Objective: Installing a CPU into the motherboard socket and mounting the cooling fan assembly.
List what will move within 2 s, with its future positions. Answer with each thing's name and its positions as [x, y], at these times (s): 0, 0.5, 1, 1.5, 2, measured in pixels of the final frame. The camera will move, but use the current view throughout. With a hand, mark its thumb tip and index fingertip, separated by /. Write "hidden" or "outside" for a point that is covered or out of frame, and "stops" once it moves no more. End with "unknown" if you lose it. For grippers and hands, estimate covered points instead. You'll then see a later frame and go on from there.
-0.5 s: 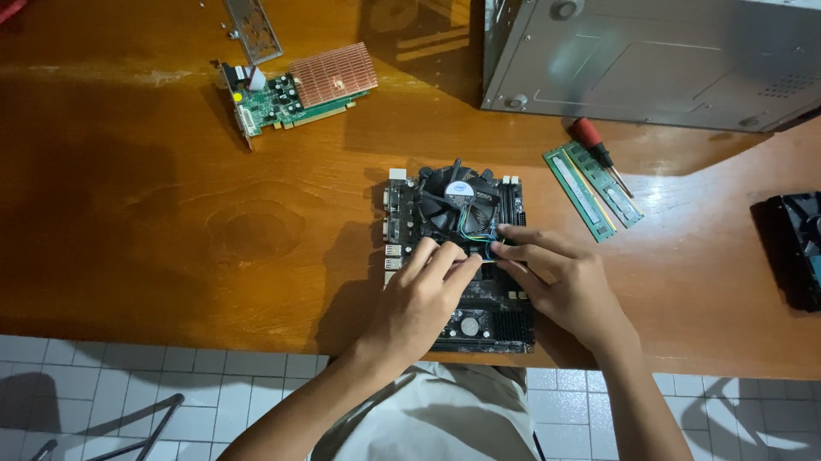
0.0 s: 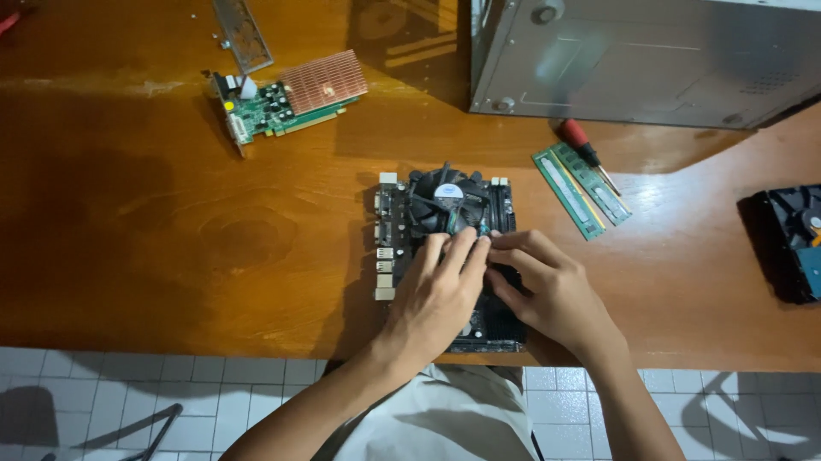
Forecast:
left hand: [478, 264]/[485, 243] [484, 269]/[505, 248] [513, 176]/[505, 190] [500, 188]/[500, 181] [499, 183]/[493, 182]
right hand: [489, 274]/[485, 258] [572, 213]/[583, 194] [555, 250]/[556, 240] [493, 331]/[505, 292] [489, 333]/[505, 292]

